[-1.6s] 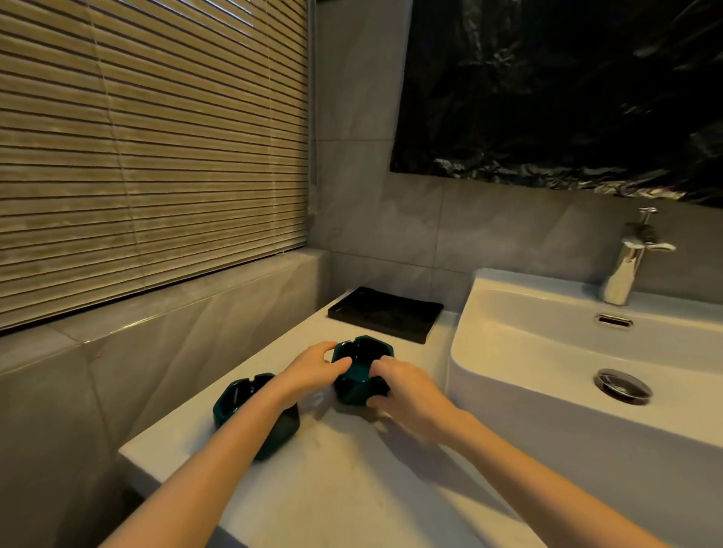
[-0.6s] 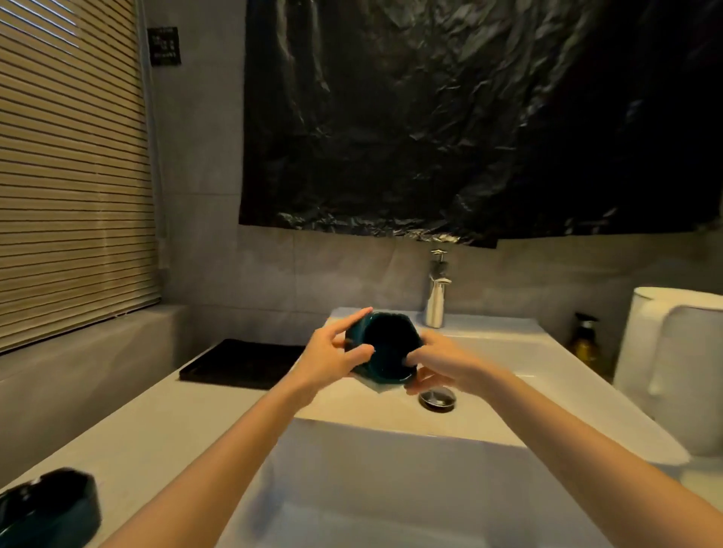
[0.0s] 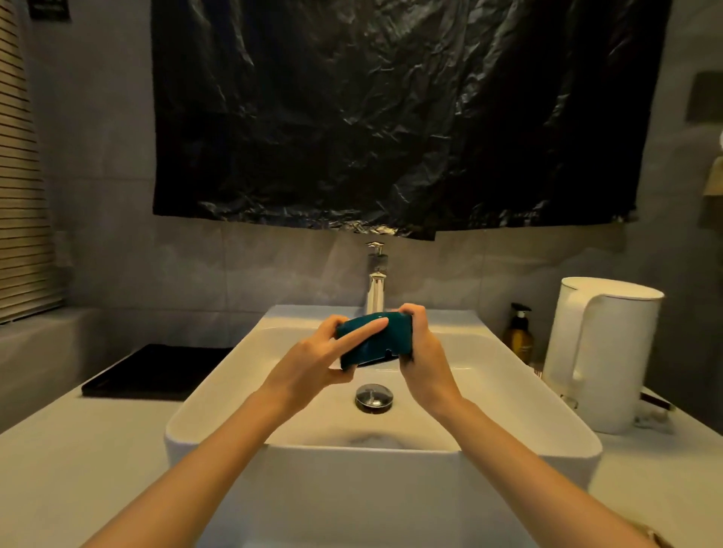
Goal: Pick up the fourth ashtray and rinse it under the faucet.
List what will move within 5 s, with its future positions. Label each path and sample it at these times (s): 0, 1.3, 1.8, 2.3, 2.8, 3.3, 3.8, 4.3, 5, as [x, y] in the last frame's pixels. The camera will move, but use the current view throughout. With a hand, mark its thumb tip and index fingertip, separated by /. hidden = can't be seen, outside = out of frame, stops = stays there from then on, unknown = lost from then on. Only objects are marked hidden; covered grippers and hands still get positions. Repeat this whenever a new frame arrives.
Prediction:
dark teal faceted glass ashtray: [375, 338] [397, 380] [399, 388] [387, 376] [379, 371] [378, 368] [375, 344] [385, 349] [379, 351]
small off-white cloth: [648, 534] [648, 534] [633, 526] [409, 359] [377, 360] [386, 356] [366, 347] [384, 339] [376, 345]
left hand: [351, 373]/[378, 317] [389, 379]/[389, 341] [390, 384]/[391, 347] [380, 362]/[372, 336] [379, 358]/[366, 333] [371, 356]/[365, 329] [364, 329]/[365, 310] [375, 337]/[379, 313] [369, 335]/[373, 314]
right hand: [395, 347]/[396, 308] [587, 411]/[595, 405] [619, 499]/[616, 480] [402, 355]/[409, 343] [387, 372]/[361, 358] [393, 370]/[381, 355] [382, 361]/[358, 348] [389, 352]/[395, 343] [382, 357]/[366, 356]

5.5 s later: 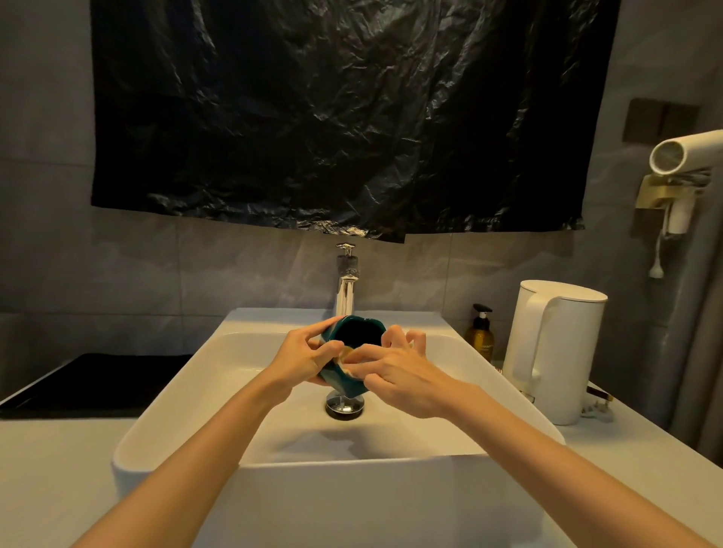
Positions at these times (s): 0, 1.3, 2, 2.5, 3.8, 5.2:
dark teal faceted glass ashtray: [352, 355] [349, 358] [348, 355] [346, 352] [348, 359] [351, 377]
small off-white cloth: [346, 359] [359, 356] [350, 361] [353, 356] [368, 341] [371, 362]
left hand: [341, 340]/[343, 318] [341, 342]/[341, 318] [337, 341]/[337, 316] [335, 339]/[333, 315] [343, 348]/[345, 317] [345, 361]/[353, 336]
right hand: [356, 367]/[340, 373] [358, 361]/[351, 348] [355, 366]/[360, 371] [367, 360]/[372, 373] [363, 330]/[353, 313] [374, 362]/[371, 365]

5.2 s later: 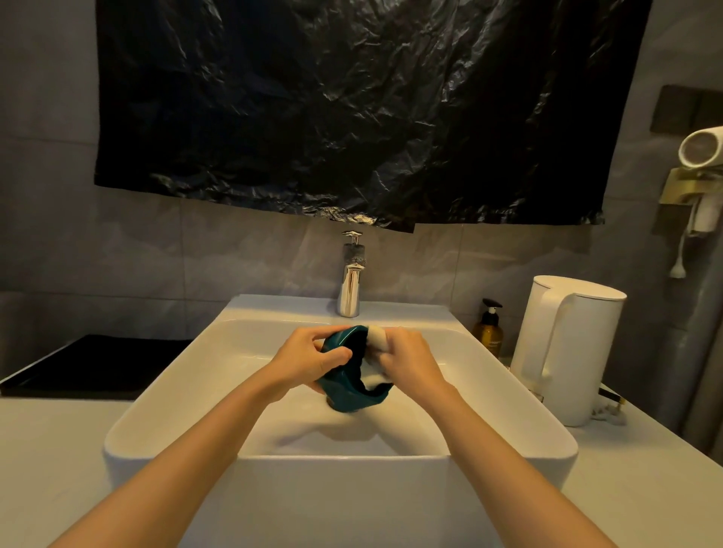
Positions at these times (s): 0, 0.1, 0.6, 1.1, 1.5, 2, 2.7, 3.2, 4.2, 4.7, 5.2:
dark teal faceted glass ashtray: [354, 368] [353, 369] [351, 365] [348, 348] [347, 344] [348, 333] [344, 320] [343, 317] [333, 342] [328, 340] [328, 329]
small off-white cloth: [375, 354] [374, 355] [373, 353] [370, 352] [366, 356] [373, 349] [364, 346] [364, 335] [354, 341] [351, 345] [347, 349]
left hand: [347, 352]/[357, 326] [347, 352]/[357, 327] [346, 348]/[352, 322] [344, 337]/[344, 303] [345, 341]/[341, 300] [346, 339]/[341, 294] [340, 327]/[327, 281] [338, 327]/[325, 277] [322, 346]/[319, 313] [318, 346]/[314, 311] [319, 338]/[310, 295]
right hand: [378, 354]/[375, 357] [371, 352]/[374, 360] [373, 346]/[366, 346] [374, 342]/[374, 354] [364, 352]/[364, 352] [354, 349]/[363, 337] [337, 339]/[342, 338] [341, 331]/[345, 316] [361, 339]/[360, 338] [354, 347]/[353, 339] [332, 347]/[333, 342]

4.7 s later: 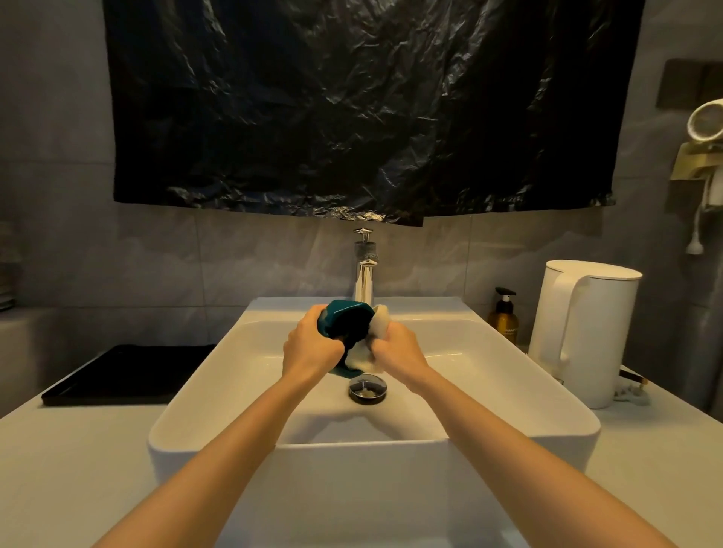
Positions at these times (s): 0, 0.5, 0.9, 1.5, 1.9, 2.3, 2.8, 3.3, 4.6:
dark teal faceted glass ashtray: [347, 336] [346, 325] [345, 324] [359, 347] [345, 347] [348, 336] [351, 335] [346, 331] [350, 349]
small off-white cloth: [369, 339] [366, 343] [365, 344] [383, 328] [367, 335] [369, 336] [371, 348] [365, 352] [372, 331]
left hand: [338, 341]/[332, 308] [338, 333]/[327, 292] [336, 333]/[325, 290] [361, 330]/[344, 300] [336, 340]/[334, 308] [337, 334]/[333, 299] [338, 342]/[337, 301] [334, 336]/[333, 293] [339, 344]/[336, 319]
right hand: [373, 341]/[370, 333] [352, 342]/[352, 337] [354, 341]/[353, 338] [388, 334]/[385, 320] [369, 349]/[365, 326] [371, 338]/[374, 338] [364, 361]/[372, 340] [355, 353]/[352, 340] [376, 336]/[375, 311]

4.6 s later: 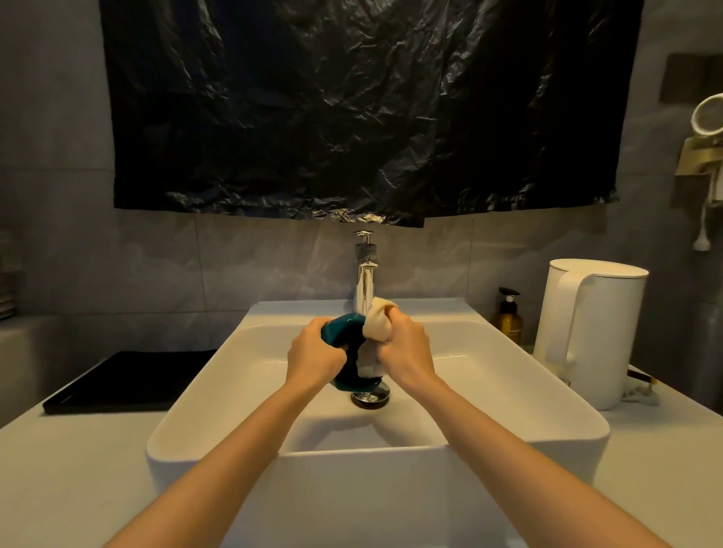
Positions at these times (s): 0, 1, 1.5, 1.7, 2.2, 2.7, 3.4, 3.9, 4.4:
dark teal faceted glass ashtray: [351, 353] [345, 327] [331, 322] [338, 336] [338, 341] [340, 342] [345, 345] stops
small off-white cloth: [374, 334] [370, 344] [367, 337] [378, 364] [399, 331] [368, 322] [364, 313] [356, 320] [361, 316]
left hand: [340, 348]/[337, 322] [337, 333]/[328, 298] [325, 323]/[317, 296] [321, 342]/[328, 302] [320, 342]/[322, 304] [321, 345]/[330, 306] [333, 340]/[332, 305] [347, 345]/[341, 315] [335, 339]/[331, 307]
right hand: [378, 340]/[377, 314] [364, 345]/[371, 329] [350, 318]/[353, 313] [359, 352]/[376, 341] [407, 324]/[399, 294] [358, 328]/[362, 306] [361, 304]/[357, 299] [349, 314]/[346, 308] [355, 312]/[350, 306]

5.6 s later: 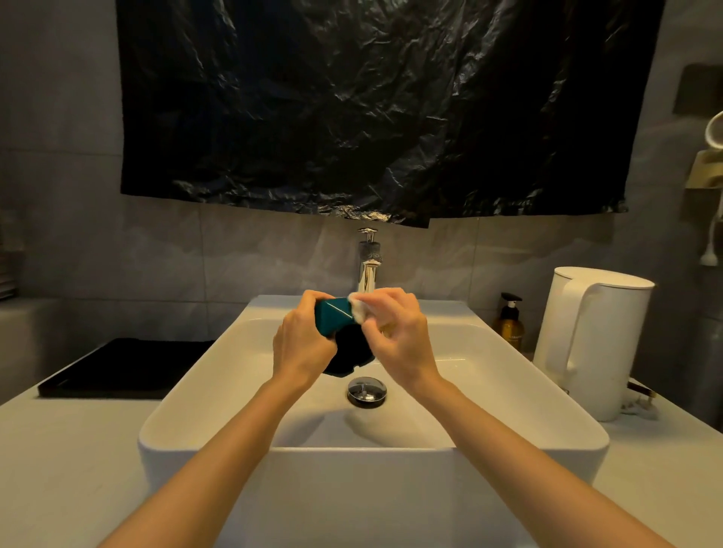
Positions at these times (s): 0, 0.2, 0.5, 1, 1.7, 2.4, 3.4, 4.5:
dark teal faceted glass ashtray: [343, 336] [342, 334] [345, 342] [342, 332] [352, 336] [339, 360] [336, 337] [336, 331]
small off-white cloth: [359, 308] [364, 303] [355, 308] [367, 305] [367, 303] [337, 311] [360, 315] [360, 304]
left hand: [333, 333]/[330, 300] [330, 332]/[326, 297] [336, 335]/[333, 302] [327, 333]/[325, 298] [348, 330]/[338, 302] [335, 322]/[328, 325] [322, 334]/[317, 310] [322, 330]/[315, 306]
right hand: [365, 312]/[353, 301] [370, 305]/[356, 296] [364, 305]/[345, 298] [362, 330]/[354, 292] [369, 318]/[363, 295] [341, 344]/[324, 332] [358, 334]/[351, 301] [361, 320]/[354, 291]

